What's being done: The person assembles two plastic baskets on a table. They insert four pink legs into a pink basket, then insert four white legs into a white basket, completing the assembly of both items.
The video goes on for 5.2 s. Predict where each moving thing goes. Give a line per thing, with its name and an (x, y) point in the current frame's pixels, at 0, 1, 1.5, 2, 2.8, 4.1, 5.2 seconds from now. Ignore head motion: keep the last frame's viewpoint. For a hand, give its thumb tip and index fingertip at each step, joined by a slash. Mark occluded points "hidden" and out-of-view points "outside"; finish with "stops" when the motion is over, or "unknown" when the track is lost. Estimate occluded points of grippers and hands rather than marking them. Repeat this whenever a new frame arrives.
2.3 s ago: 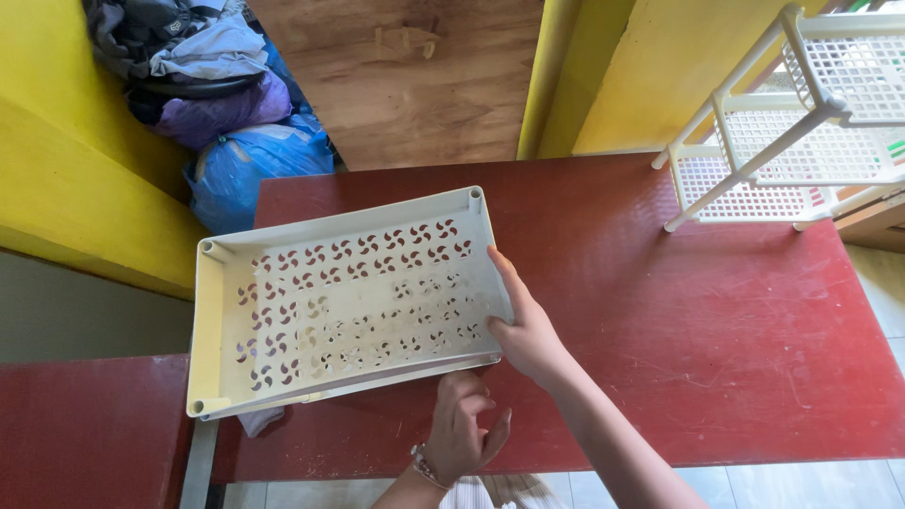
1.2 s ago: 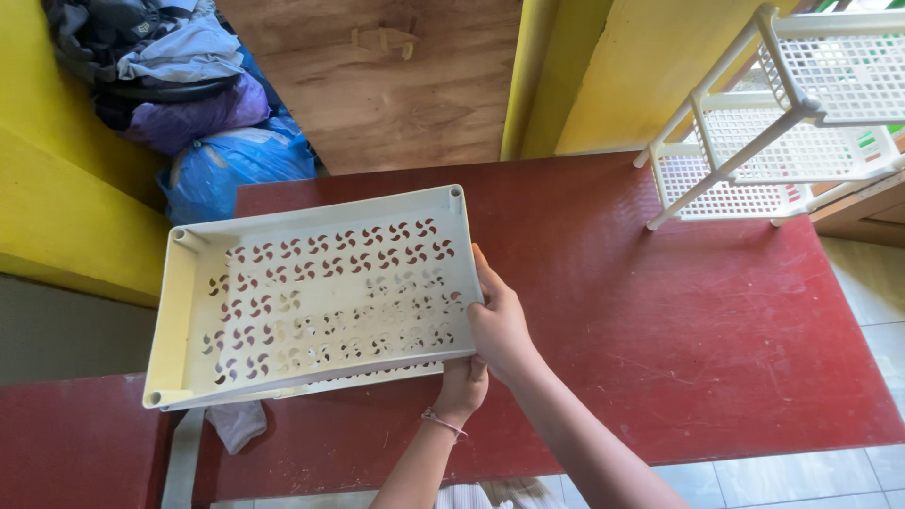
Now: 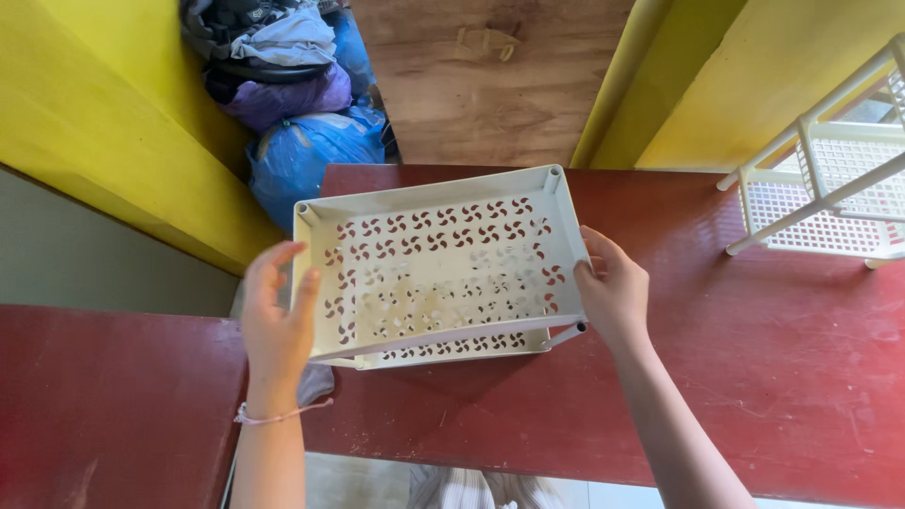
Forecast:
white perforated plastic tray: (438, 266) (406, 251) (421, 254) (417, 249) (392, 258) (421, 251) (433, 257)
cream perforated plastic tray: (450, 344) (381, 286) (395, 295) (382, 292) (383, 306) (387, 324) (424, 332)
white tube leg: (334, 363) (404, 387) (441, 399) hidden hidden (541, 339) (541, 339)
left hand: (315, 270)/(296, 244) (324, 336)/(318, 314) (304, 333)/(325, 311) (325, 365)/(348, 332) (385, 408)/(410, 392) (443, 396)/(449, 410) (362, 272)/(373, 263)
right hand: (582, 268)/(584, 228) (454, 282)/(510, 231) (489, 270)/(513, 215) (463, 327)/(493, 254) (348, 419)/(372, 379) (405, 392)/(423, 397) (463, 402)/(453, 380)

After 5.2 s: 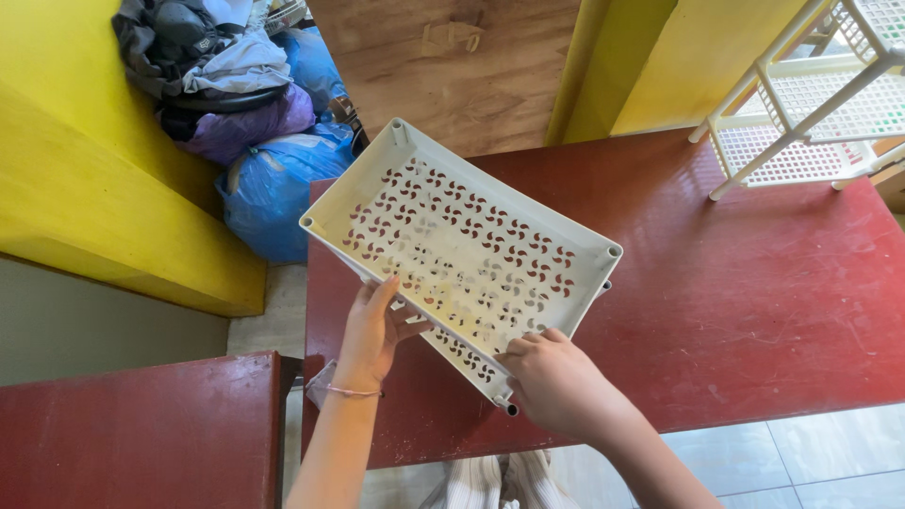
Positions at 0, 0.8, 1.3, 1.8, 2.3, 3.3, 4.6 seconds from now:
white perforated plastic tray: (460, 252) (463, 263) (480, 252) (470, 253) (458, 295) (427, 262) outside
cream perforated plastic tray: (470, 325) (438, 331) (473, 304) stops
white tube leg: (506, 404) (577, 366) (604, 309) stops
left hand: (392, 279)/(398, 270) (311, 340)/(319, 322) (374, 364)/(388, 347) (385, 384)/(414, 373) (369, 372)/(396, 340) (279, 412)/(298, 364) outside
right hand: (519, 386)/(502, 368) (469, 344)/(443, 329) (419, 366)/(420, 341) (404, 369)/(407, 370) (422, 388)/(422, 388) (597, 229)/(619, 180) (171, 498)/(164, 459)

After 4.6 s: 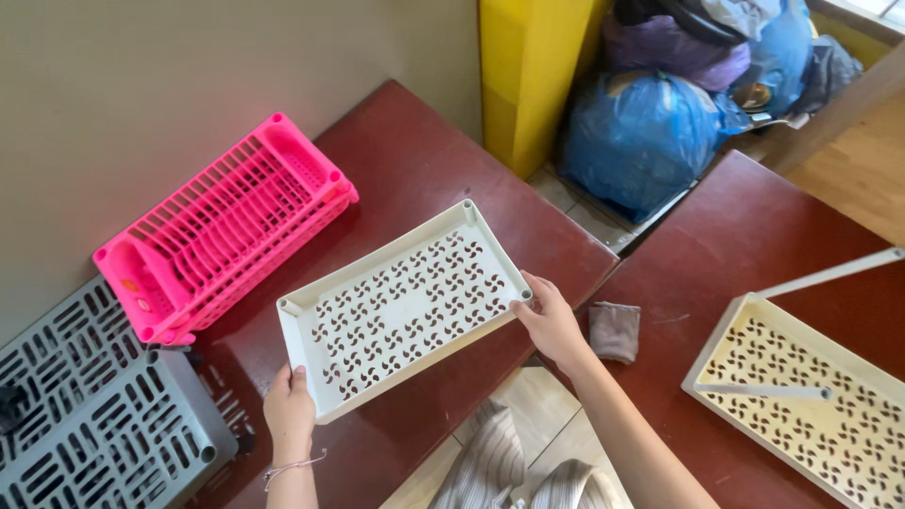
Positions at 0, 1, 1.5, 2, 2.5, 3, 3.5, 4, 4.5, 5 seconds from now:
white perforated plastic tray: (403, 308) (403, 284) stops
cream perforated plastic tray: (813, 413) (813, 413) (813, 413) (813, 413) (813, 413) (775, 423) (785, 421) (795, 421) (814, 423) (814, 423)
white tube leg: (764, 390) (764, 390) (741, 387) (720, 385) (711, 391) (700, 394) (707, 391) (712, 387) (709, 382) (704, 382)
left hand: (297, 368)/(296, 360) (381, 317)/(321, 278) (720, 444)/(718, 371) (747, 392)/(724, 398) (744, 394)/(706, 401) (735, 398)/(702, 408) (741, 386)/(712, 402) (747, 388)/(716, 399) (743, 384)/(708, 395) (738, 378)/(712, 395)
right hand: (510, 301)/(518, 269) (513, 277)/(516, 240) (816, 385)/(826, 358) (771, 494)/(775, 445) (750, 480)/(744, 449) (748, 478)/(734, 432) stops

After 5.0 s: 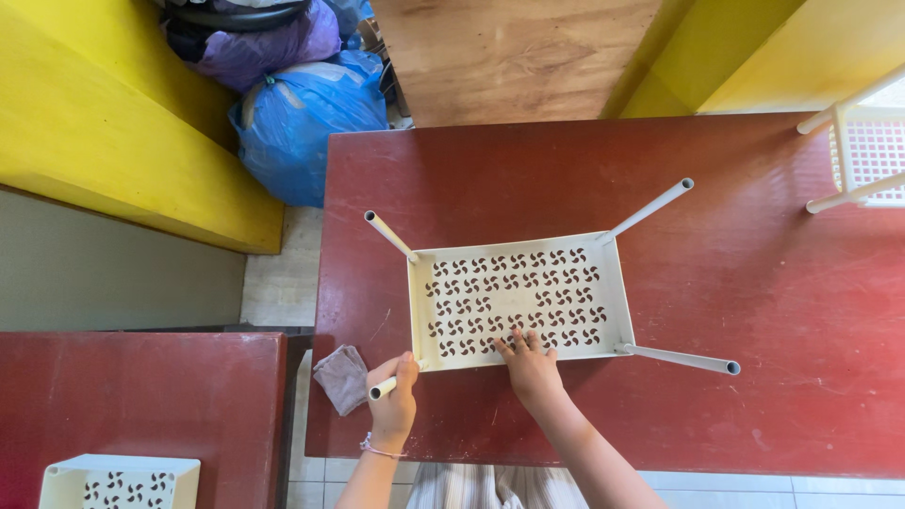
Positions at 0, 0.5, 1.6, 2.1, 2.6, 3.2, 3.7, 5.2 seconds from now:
cream perforated plastic tray: (516, 303) (516, 303) (516, 303) (516, 303) (516, 303) (516, 303) (516, 303) (522, 333)
white tube leg: (385, 386) (384, 386) (279, 427) outside outside outside hidden hidden
white tube leg: (390, 236) (390, 236) (390, 236) (390, 236) (390, 236) (390, 236) (390, 236) (390, 279)
left hand: (407, 356)/(409, 380) (409, 355)/(409, 377) (273, 417)/(225, 419) outside outside outside/(164, 506) (427, 419)/(427, 386) (414, 257)/(397, 287)
right hand: (524, 364)/(500, 338) (525, 364)/(501, 338) (376, 407)/(358, 395) (202, 474)/(176, 479) outside (287, 426)/(269, 418) (536, 387)/(526, 359) (543, 387)/(512, 367)

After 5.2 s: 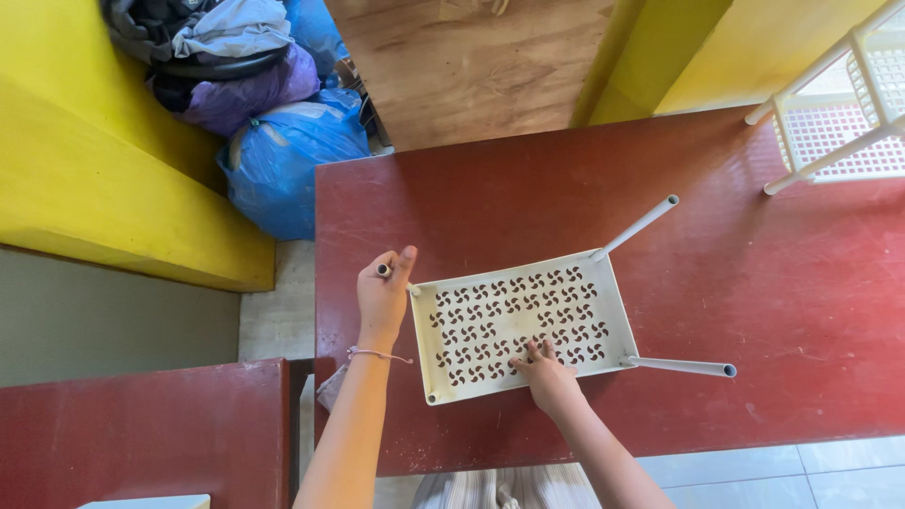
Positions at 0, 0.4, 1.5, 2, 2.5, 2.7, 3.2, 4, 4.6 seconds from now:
cream perforated plastic tray: (520, 327) (517, 325) (523, 320) (522, 322) (522, 320) (523, 320) (519, 293) (492, 278) (493, 269)
white tube leg: (392, 276) (392, 271) (385, 266) (397, 271) (398, 271) (395, 267) (390, 291) (437, 381) (441, 390)
white tube leg: (635, 228) (635, 228) (639, 231) (634, 221) (633, 216) (633, 216) (580, 156) (417, 153) (422, 148)
white tube leg: (683, 366) (683, 366) (677, 364) (672, 354) (674, 352) (674, 352) (667, 251) (533, 145) (536, 137)
left hand: (412, 252)/(399, 282) (392, 238)/(391, 273) (391, 236)/(399, 271) (418, 251)/(408, 279) (423, 259)/(411, 284) (422, 255)/(412, 280) (404, 295)/(409, 295) (450, 385)/(449, 378) (473, 377)/(470, 385)
right hand: (545, 376)/(514, 361) (542, 377)/(513, 360) (497, 364)/(473, 333) (497, 366)/(473, 335) (494, 366)/(472, 333) (495, 367)/(474, 334) (488, 341)/(478, 315) (523, 381)/(522, 379) (500, 377)/(484, 365)

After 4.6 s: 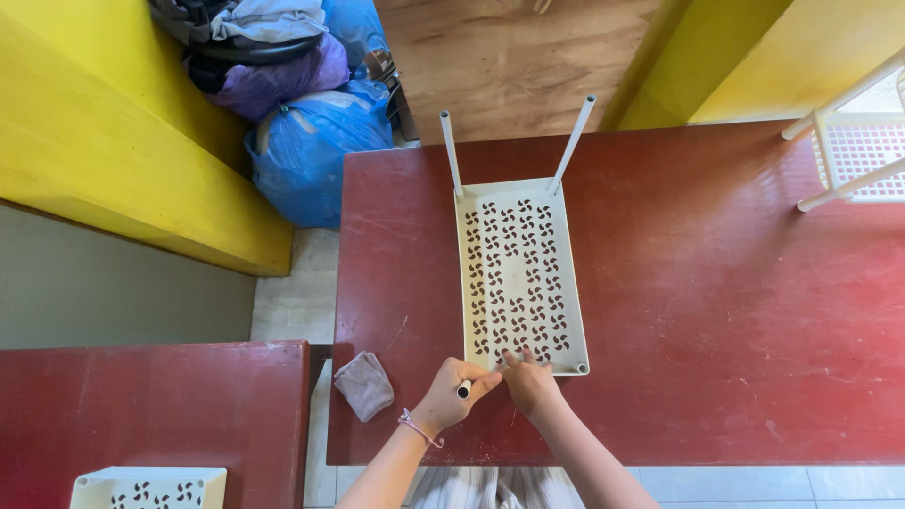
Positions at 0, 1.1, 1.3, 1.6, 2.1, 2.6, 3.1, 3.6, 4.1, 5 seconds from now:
cream perforated plastic tray: (519, 276) (519, 276) (519, 276) (519, 276) (519, 276) (519, 276) (504, 270) (541, 287) (556, 306) (567, 302)
white tube leg: (465, 387) (432, 344) (380, 346) (313, 417) outside outside outside hidden hidden hidden
white tube leg: (451, 154) (451, 154) (451, 154) (451, 154) (451, 154) (451, 154) (457, 133) (434, 194) (443, 349) (461, 368)
white tube leg: (573, 144) (573, 144) (573, 144) (573, 144) (564, 144) (556, 144) (547, 144) (535, 143) (456, 221) (461, 233)
left hand: (497, 377)/(491, 384) (428, 330)/(423, 318) (379, 339)/(372, 333) (338, 421)/(249, 425) outside outside (321, 452)/(306, 430) (439, 370)/(405, 330) (458, 347)/(458, 351) (486, 345)/(481, 365)
right hand: (516, 378)/(500, 366) (509, 380)/(491, 354) (478, 358)/(465, 345) (408, 383)/(395, 373) (241, 493)/(205, 485) (287, 446)/(269, 436) (477, 356)/(483, 317) (541, 384)/(526, 353) (608, 367)/(602, 362) (524, 365)/(499, 344)

